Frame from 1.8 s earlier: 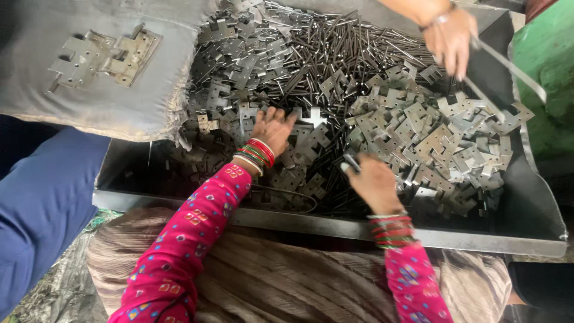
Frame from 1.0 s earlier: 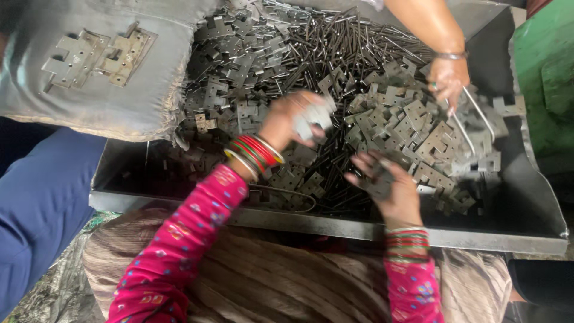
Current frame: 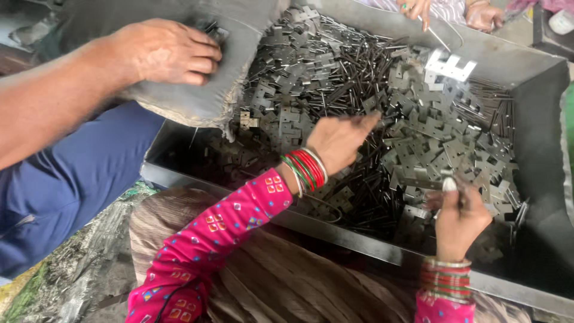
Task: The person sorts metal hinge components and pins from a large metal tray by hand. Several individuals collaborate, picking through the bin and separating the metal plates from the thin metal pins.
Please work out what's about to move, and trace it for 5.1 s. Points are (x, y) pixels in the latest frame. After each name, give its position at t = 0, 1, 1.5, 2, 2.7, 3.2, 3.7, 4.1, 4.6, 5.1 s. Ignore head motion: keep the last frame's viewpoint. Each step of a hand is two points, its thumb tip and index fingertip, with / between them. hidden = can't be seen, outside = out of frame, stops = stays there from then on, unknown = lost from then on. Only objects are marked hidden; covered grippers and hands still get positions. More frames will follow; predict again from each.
steel hinge leaf: (374, 121) (187, 46) hidden hidden hidden hidden hidden hidden hidden hidden
steel hinge leaf: (378, 117) (199, 49) hidden hidden hidden hidden hidden hidden hidden hidden
steel hinge leaf: (448, 182) (507, 222) (366, 186) (423, 189) (401, 179) (309, 114) (202, 37) (202, 37) hidden hidden
steel hinge leaf: hidden hidden (342, 150) (369, 138) (393, 179) (290, 110) (186, 40) hidden hidden hidden
shiny steel hinge leaf: (346, 130) (346, 130) (346, 130) (346, 130) (346, 130) (346, 130) (346, 130) (347, 136) (339, 142) (337, 154)
steel hinge leaf: hidden hidden hidden hidden hidden hidden (444, 154) (436, 183) (400, 137) (389, 179)
left hand: (350, 142)/(374, 114) (333, 139)/(332, 137) (338, 160)/(323, 134) (348, 142)/(353, 138) (398, 187)/(394, 163) (249, 52)/(251, 30) (318, 100)/(319, 83) (347, 129)/(351, 119) (354, 118)/(350, 123) (339, 143)/(343, 146)
right hand: (450, 187)/(450, 177) (516, 223)/(514, 209) (365, 200)/(373, 194) (418, 186)/(417, 184) (412, 176)/(396, 171) (416, 159)/(426, 149) (421, 155)/(435, 148) (447, 165)/(437, 163) (390, 145)/(405, 142) (399, 167)/(391, 164)

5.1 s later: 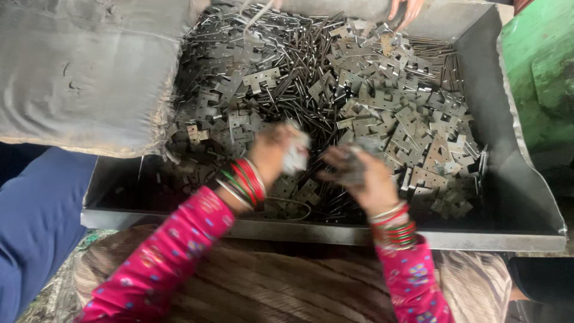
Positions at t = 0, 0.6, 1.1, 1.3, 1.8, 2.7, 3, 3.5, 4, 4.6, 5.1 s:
shiny steel hinge leaf: (294, 151) (201, 103) (109, 55) (109, 55) hidden hidden hidden hidden hidden hidden hidden
steel hinge leaf: (350, 165) (232, 111) (115, 57) (115, 57) hidden hidden hidden hidden hidden hidden hidden
steel hinge leaf: hidden hidden (383, 135) (410, 135) (415, 145) (301, 154) (322, 137) (333, 154) (104, 25) (102, 59) (102, 59)
steel hinge leaf: hidden hidden hidden (293, 149) (284, 133) (261, 104) (268, 82) (322, 150) (224, 115) (87, 65) hidden
steel hinge leaf: hidden hidden hidden hidden hidden hidden hidden hidden hidden (391, 159) (329, 150)
steel hinge leaf: hidden hidden hidden hidden hidden hidden hidden hidden hidden (289, 151) (294, 121)
left hand: (294, 139)/(298, 141) (105, 67)/(96, 42) (300, 157)/(300, 135) (292, 161)/(286, 143) (295, 143)/(282, 138) (254, 85)/(248, 89) (251, 89)/(242, 70) (325, 155)/(314, 142) (103, 54)/(98, 33) (313, 188)/(312, 182) (283, 106)/(281, 105)
right hand: (357, 151)/(349, 150) (364, 136)/(379, 130) (375, 136)/(386, 132) (423, 130)/(422, 130) (432, 140)/(419, 136) (303, 164)/(308, 152) (326, 142)/(327, 133) (346, 147)/(330, 147) (343, 157)/(357, 149) (411, 147)/(399, 138) (322, 161)/(334, 156)

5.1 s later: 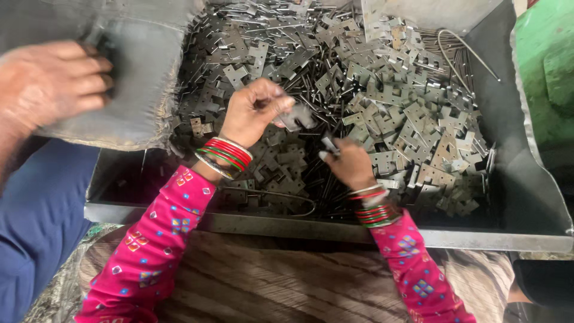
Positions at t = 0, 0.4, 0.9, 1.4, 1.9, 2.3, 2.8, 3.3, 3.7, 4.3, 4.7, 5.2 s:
steel hinge leaf: (331, 144) (394, 158) (274, 70) (103, 58) stops
steel hinge leaf: (296, 115) (284, 99) (267, 72) (87, 56) stops
steel hinge leaf: hidden hidden hidden hidden (412, 153) (301, 176) (379, 158) (290, 80) (60, 29) (56, 58) stops
steel hinge leaf: hidden hidden hidden hidden (294, 154) (272, 102) (287, 95) (283, 87) (196, 76) (41, 57) stops
steel hinge leaf: hidden hidden hidden hidden hidden hidden hidden hidden hidden (428, 149) (333, 135) (336, 140)
steel hinge leaf: hidden hidden hidden hidden hidden (281, 144) (281, 144) (281, 144) (281, 144) (289, 139) (299, 142) (294, 109)
left hand: (285, 99)/(282, 98) (275, 100)/(280, 93) (249, 103)/(255, 87) (228, 86)/(221, 58) (292, 161)/(290, 148) (265, 96)/(255, 86) (277, 113)/(276, 90) (267, 111)/(266, 105) (51, 63)/(43, 40) (288, 144)/(288, 138) (294, 147)/(298, 129) (276, 106)/(281, 93)
right hand: (324, 155)/(336, 150) (416, 136)/(404, 140) (336, 162)/(341, 145) (391, 173)/(390, 154) (415, 152)/(405, 137) (315, 181)/(305, 175) (388, 140)/(381, 135) (334, 149)/(339, 134) (357, 150)/(363, 139) (477, 140)/(434, 141) (331, 149)/(345, 145) (335, 154)/(345, 144)

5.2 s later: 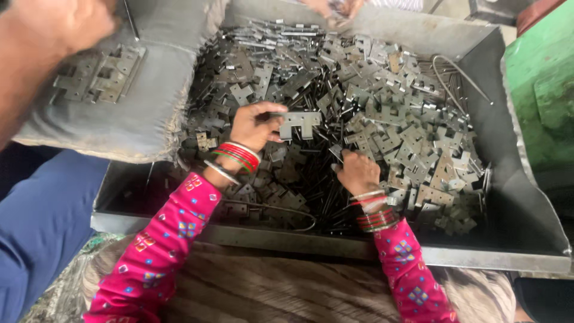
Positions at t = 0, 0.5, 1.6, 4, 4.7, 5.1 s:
steel hinge leaf: (337, 153) (396, 180) (64, 53) hidden hidden hidden
steel hinge leaf: (299, 124) (279, 119) (55, 54) hidden hidden hidden
left hand: (281, 120)/(286, 108) (273, 124)/(273, 110) (55, 66)/(39, 37) unknown
right hand: (337, 167)/(346, 158) (406, 165)/(397, 164) (364, 167)/(375, 160) (358, 234)/(365, 231) (351, 231)/(365, 219) (346, 196)/(360, 181)

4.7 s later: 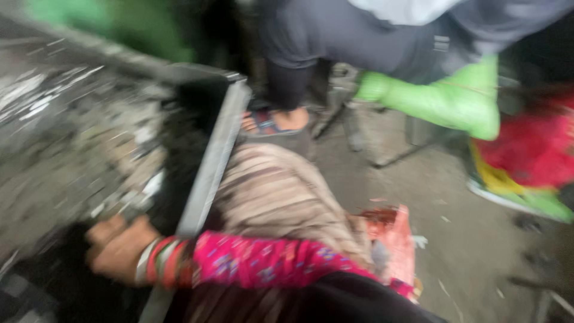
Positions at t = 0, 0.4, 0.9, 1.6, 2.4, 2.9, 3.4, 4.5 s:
steel hinge leaf: hidden hidden hidden (94, 268) (113, 232) (111, 277) outside hidden
steel hinge leaf: hidden hidden hidden hidden hidden hidden (59, 312) (1, 315)
right hand: (192, 260)/(188, 239) (147, 255)/(135, 234) (162, 231)/(148, 223) (115, 256)/(105, 245) (116, 236)/(114, 224) (89, 262)/(90, 266) (149, 217)/(141, 195) (119, 251)/(115, 237)

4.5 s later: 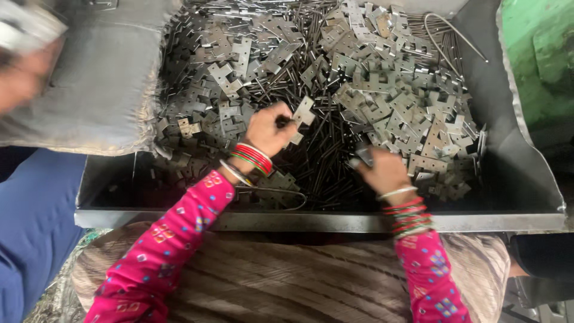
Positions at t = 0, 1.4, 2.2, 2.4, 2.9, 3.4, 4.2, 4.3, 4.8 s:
steel hinge leaf: (363, 156) (181, 22) (79, 68) stops
steel hinge leaf: (301, 118) (175, 24) (64, 66) stops
steel hinge leaf: hidden hidden (451, 130) (412, 140) (355, 131) (399, 167) (280, 105) (205, 63) (97, 68)
steel hinge leaf: hidden hidden hidden hidden (278, 148) (275, 147) (274, 108) (199, 65) (83, 66)
steel hinge leaf: hidden hidden (289, 175) (300, 171) (275, 168) stops
left hand: (295, 126)/(291, 120) (160, 69)/(165, 51) (285, 172)/(282, 172) (292, 166)/(289, 161) (280, 157)/(271, 148) (271, 158)/(268, 150) (258, 127)/(263, 112) (203, 95)/(203, 84) (219, 87)/(210, 70)
right hand: (359, 160)/(364, 151) (379, 139)/(393, 130) (449, 144)/(442, 129) (402, 139)/(394, 127) (356, 142)/(361, 132) (406, 145)/(398, 147) (331, 164)/(328, 149) (346, 167)/(347, 151) (376, 174)/(367, 160)

